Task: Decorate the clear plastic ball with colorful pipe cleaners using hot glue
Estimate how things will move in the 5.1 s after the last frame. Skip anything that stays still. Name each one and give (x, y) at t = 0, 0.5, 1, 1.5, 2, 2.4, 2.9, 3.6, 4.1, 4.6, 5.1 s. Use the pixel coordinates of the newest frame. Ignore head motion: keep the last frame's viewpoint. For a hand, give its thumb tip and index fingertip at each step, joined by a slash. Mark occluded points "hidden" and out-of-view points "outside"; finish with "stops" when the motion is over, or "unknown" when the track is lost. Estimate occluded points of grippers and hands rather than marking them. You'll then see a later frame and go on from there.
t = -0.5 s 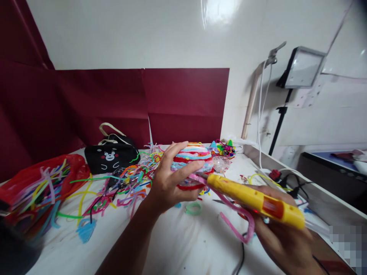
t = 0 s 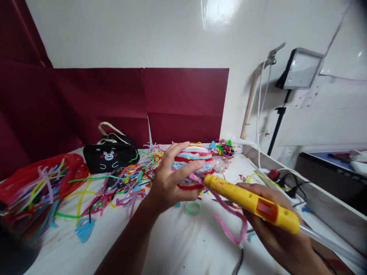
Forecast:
yellow hot glue gun: (252, 203) (248, 205) (245, 207) (253, 208) (247, 208) (253, 209) (255, 207) (253, 206) (257, 202) (246, 208) (255, 204)
pink pipe cleaner: (232, 212) (228, 214) (225, 224) (233, 216) (227, 228) (234, 221) (236, 214) (236, 217) (240, 209) (227, 230) (239, 212)
left hand: (199, 181)/(202, 166) (198, 180)/(200, 164) (195, 180)/(200, 163) (195, 179)/(199, 162) (194, 180)/(200, 163) (195, 180)/(200, 163) (197, 179)/(199, 162) (196, 179)/(199, 161) (196, 177)/(198, 160) (195, 178)/(200, 162) (196, 179)/(197, 159)
right hand: (243, 205)/(242, 191) (239, 204)/(236, 192) (238, 205)/(234, 195) (243, 205)/(241, 194) (241, 207)/(236, 198) (245, 207)/(241, 198) (247, 208)/(243, 195) (243, 205)/(242, 196) (250, 209)/(248, 192) (240, 207)/(237, 198) (247, 208)/(246, 194)

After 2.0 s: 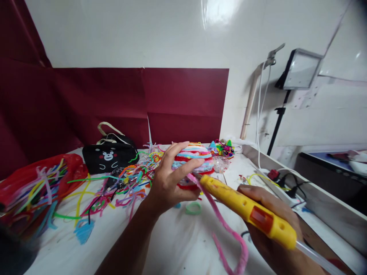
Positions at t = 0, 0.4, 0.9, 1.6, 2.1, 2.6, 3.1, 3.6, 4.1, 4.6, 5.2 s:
yellow hot glue gun: (248, 209) (254, 209) (256, 207) (253, 207) (258, 203) (247, 208) (256, 205) (252, 207) (251, 207) (259, 203) (271, 192)
pink pipe cleaner: (228, 228) (235, 221) (237, 215) (237, 217) (241, 210) (228, 231) (239, 213) (236, 223) (235, 226) (243, 210) (239, 212)
left hand: (195, 180)/(201, 163) (195, 181)/(201, 163) (197, 179)/(199, 162) (197, 180)/(199, 161) (196, 178)/(198, 160) (195, 179)/(201, 162) (197, 179)/(197, 159) (197, 180)/(200, 160) (197, 179)/(201, 161) (198, 180)/(200, 160) (200, 181)/(196, 157)
right hand: (242, 208)/(237, 198) (246, 207)/(242, 198) (248, 208)/(244, 196) (244, 205)/(243, 196) (251, 209)/(249, 193) (240, 208)/(238, 198) (248, 209)/(247, 194) (245, 209)/(242, 198) (246, 208)/(244, 197) (249, 207)/(247, 195) (254, 201)/(254, 194)

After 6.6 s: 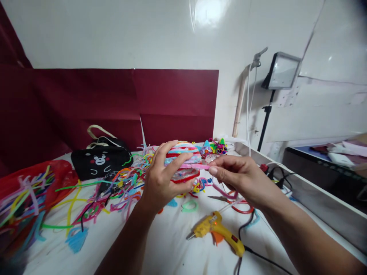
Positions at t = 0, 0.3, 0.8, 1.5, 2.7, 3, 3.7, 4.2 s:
pink pipe cleaner: (204, 167) (199, 164) (199, 159) (199, 151) (200, 147) (199, 149) stops
left hand: (192, 174)/(190, 155) (195, 176)/(192, 156) (192, 174)/(185, 150) (177, 168)/(168, 144) (168, 159)/(167, 142) (167, 159)/(164, 143) (163, 156)/(166, 142) (166, 155)/(163, 140)
right hand: (206, 169)/(210, 176) (206, 164)/(210, 170) (205, 157)/(208, 163) (202, 152)/(205, 157) (201, 151)/(203, 153) (200, 152)/(200, 152) (199, 153)/(201, 149) (199, 150)/(190, 145)

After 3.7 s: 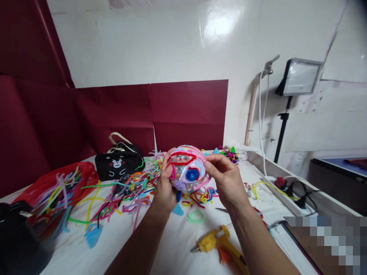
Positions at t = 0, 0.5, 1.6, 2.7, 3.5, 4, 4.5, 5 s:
pink pipe cleaner: (202, 158) (203, 159) (196, 158) (192, 165) (192, 166) (187, 176) (192, 172) (194, 171)
left hand: (170, 164)/(174, 151) (173, 162)/(171, 148) (189, 176)/(179, 154) (201, 195)/(188, 152) (198, 183)/(185, 153) (198, 184)/(183, 153) (197, 183)/(189, 157) (199, 184)/(194, 159)
right hand: (203, 163)/(206, 159) (204, 160)/(197, 154) (201, 162)/(198, 154) (197, 169)/(196, 154) (199, 171)/(205, 177) (199, 186)/(196, 189) (195, 176)/(193, 179) (199, 173)/(198, 173)

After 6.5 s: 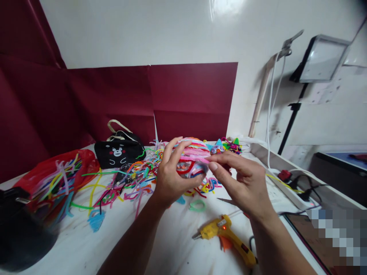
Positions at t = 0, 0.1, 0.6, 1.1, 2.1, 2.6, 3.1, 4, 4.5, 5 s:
plastic ball covered in pipe cleaners: (192, 158) (191, 157) (190, 156) (189, 156) (186, 153) (186, 153) (188, 154) (185, 153) (188, 152) (191, 157)
yellow hot glue gun: (221, 228) (221, 228) (221, 228) (221, 228) (221, 228) (221, 228) (221, 228) (221, 228) (223, 227) (228, 202)
pink pipe cleaner: (199, 159) (199, 159) (198, 163) (198, 163) (190, 172) (184, 171) (198, 164) (211, 183) (214, 175) (217, 182)
left hand: (199, 171)/(191, 143) (199, 170)/(190, 143) (199, 172)/(191, 143) (198, 172)/(189, 143) (195, 167)/(178, 137) (196, 172)/(172, 135) (200, 174)/(177, 137) (200, 173)/(183, 140) (205, 177)/(186, 139) (209, 184)/(193, 144)
right hand: (211, 164)/(205, 163) (209, 166)/(203, 166) (210, 169)/(207, 171) (210, 168)/(207, 170) (205, 195)/(199, 184) (203, 192)/(197, 197) (221, 172)/(218, 179) (244, 176)/(239, 181) (236, 237)/(236, 233) (240, 213)/(233, 207)

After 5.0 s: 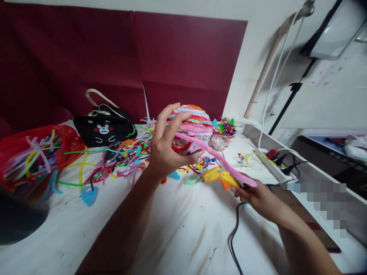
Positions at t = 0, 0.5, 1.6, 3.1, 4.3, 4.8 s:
plastic ball covered in pipe cleaners: (190, 131) (193, 132) (196, 135) stops
yellow hot glue gun: (221, 176) (261, 147) (248, 175) (238, 185) hidden (239, 186)
pink pipe cleaner: (218, 157) (217, 157) (220, 177) (210, 178) (213, 174) (209, 179)
left hand: (208, 159)/(194, 115) (205, 154)/(199, 121) (207, 155)/(205, 126) (210, 156)/(205, 126) (205, 155)/(203, 126) (204, 151)/(203, 127)
right hand: (231, 186)/(225, 181) (252, 165)/(258, 155) (236, 183)/(243, 169) (230, 186)/(232, 179) unknown

